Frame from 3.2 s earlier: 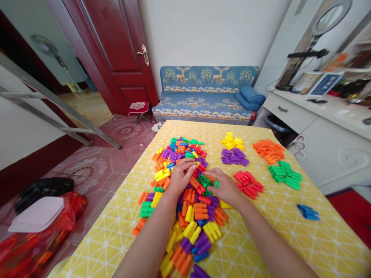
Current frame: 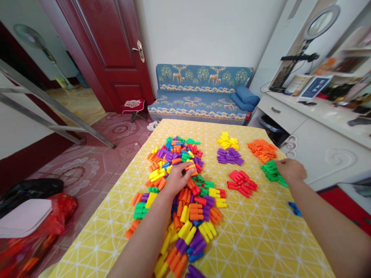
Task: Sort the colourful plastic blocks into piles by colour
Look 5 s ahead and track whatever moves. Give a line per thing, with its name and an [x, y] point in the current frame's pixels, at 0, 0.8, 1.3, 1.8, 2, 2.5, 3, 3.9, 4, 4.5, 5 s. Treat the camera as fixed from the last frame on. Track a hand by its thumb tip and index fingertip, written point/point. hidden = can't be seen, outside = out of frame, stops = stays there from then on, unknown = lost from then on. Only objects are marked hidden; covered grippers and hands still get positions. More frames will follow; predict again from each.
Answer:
green plastic block: hidden [208, 173] [206, 171] [273, 173] [276, 168] hidden hidden hidden hidden hidden hidden
orange plastic block: [190, 168] [191, 168] [191, 168] [191, 168] [191, 168] [194, 171] [196, 177] [224, 160] [232, 157] [256, 147] [262, 147]

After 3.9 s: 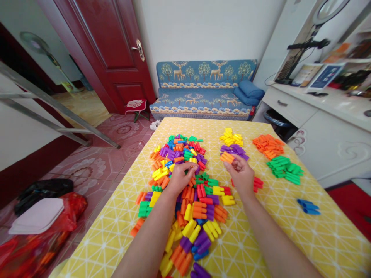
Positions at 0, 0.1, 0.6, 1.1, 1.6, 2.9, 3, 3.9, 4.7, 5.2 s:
orange plastic block: [227, 158] [236, 154] [261, 143] [267, 142] hidden hidden hidden hidden hidden hidden
yellow plastic block: hidden hidden hidden hidden hidden [208, 177] [203, 174] [199, 172] [201, 174] [206, 171]
left hand: [196, 168]/[199, 169] [196, 168]/[198, 168] [196, 167]/[199, 169] [196, 167]/[199, 168] [196, 167]/[198, 168] [193, 167]/[197, 160] [194, 168]/[196, 160] [194, 170]/[196, 167] [196, 170]/[198, 165] [198, 172]/[199, 165]
right hand: [226, 162]/[231, 155] [235, 157]/[240, 151] [257, 147]/[266, 142] [263, 143]/[270, 141] [219, 154]/[215, 151] [208, 184]/[204, 167] [203, 179]/[200, 162] [201, 175]/[201, 167] [199, 176]/[201, 164] [208, 169]/[210, 161]

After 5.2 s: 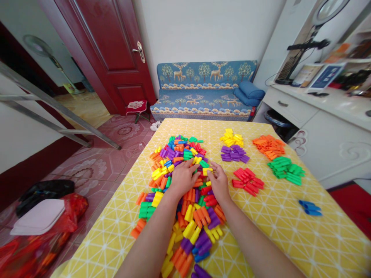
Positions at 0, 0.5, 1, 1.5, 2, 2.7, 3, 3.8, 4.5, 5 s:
yellow plastic block: [206, 171] [205, 172] [206, 168] [209, 167] [244, 142] hidden hidden hidden hidden hidden
yellow plastic block: [197, 161] [197, 161] [196, 164] [187, 162] [186, 162] [194, 168] [196, 175] [218, 143] [223, 136] [223, 136]
left hand: [199, 173]/[200, 166] [195, 169]/[197, 162] [192, 165]/[190, 162] [182, 160]/[185, 157] [181, 159]/[185, 157] [191, 163]/[192, 160] [196, 167]/[195, 163] [197, 167]/[198, 166] stops
right hand: [209, 170]/[210, 162] [206, 171]/[205, 166] [205, 172]/[207, 166] [212, 168]/[213, 165] [245, 142]/[248, 141] [200, 170]/[200, 157] [193, 179]/[194, 166] [220, 146]/[219, 140] [215, 144]/[220, 143] [209, 167]/[201, 157]

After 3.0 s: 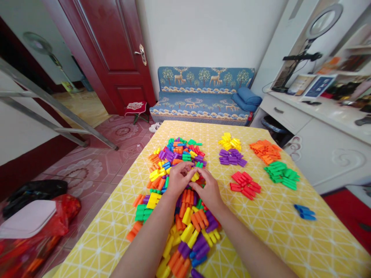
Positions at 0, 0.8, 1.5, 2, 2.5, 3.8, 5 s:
yellow plastic block: [195, 177] [217, 146] [222, 139] stops
right hand: [191, 182]/[193, 169] [219, 149]/[218, 143] [214, 147]/[219, 146] [207, 170]/[199, 160] [199, 173]/[194, 165] [257, 165]/[260, 162] [199, 182]/[194, 176]

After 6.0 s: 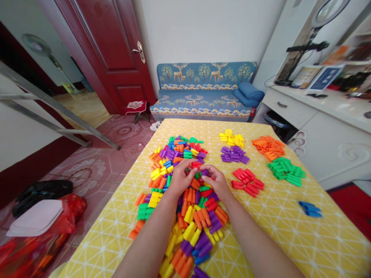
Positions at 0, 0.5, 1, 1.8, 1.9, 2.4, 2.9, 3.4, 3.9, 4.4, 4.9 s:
red plastic block: [196, 165] [199, 171] [223, 165] hidden hidden hidden hidden hidden hidden hidden hidden
red plastic block: [210, 176] [209, 178] [216, 179] [216, 179] [215, 179] [226, 170] hidden hidden hidden hidden hidden
purple plastic block: hidden hidden [205, 175] [205, 175] [205, 175] [205, 175] [205, 175] [220, 163] [250, 158] stops
right hand: [203, 176]/[200, 169] [199, 175]/[199, 166] [223, 165]/[222, 164] [222, 177]/[218, 173] [218, 182]/[210, 177] [228, 165]/[224, 164] [214, 170]/[211, 167] [217, 165]/[217, 158] [249, 163]/[251, 157] unknown

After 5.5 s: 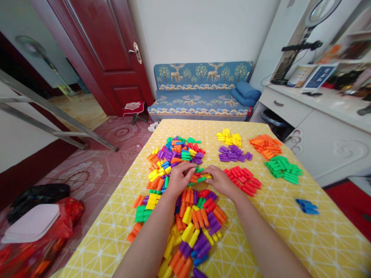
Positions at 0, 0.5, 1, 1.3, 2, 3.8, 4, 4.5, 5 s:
yellow plastic block: [206, 177] [203, 174] [216, 157] [211, 146] [214, 139] hidden hidden hidden hidden
green plastic block: [201, 179] [197, 169] [194, 165] [194, 166] [194, 166] [293, 169] [290, 175] hidden hidden
blue plastic blocks: [307, 206] [307, 206] [307, 206] [307, 206] [307, 206] [307, 206] [307, 206] [307, 206] [301, 210]
right hand: [206, 180]/[200, 175] [203, 170]/[201, 172] [218, 155]/[217, 154] [212, 145]/[212, 145] [209, 148]/[207, 145] [286, 169]/[297, 167] [280, 172]/[298, 174] [253, 168]/[252, 163] [293, 211]/[293, 201]

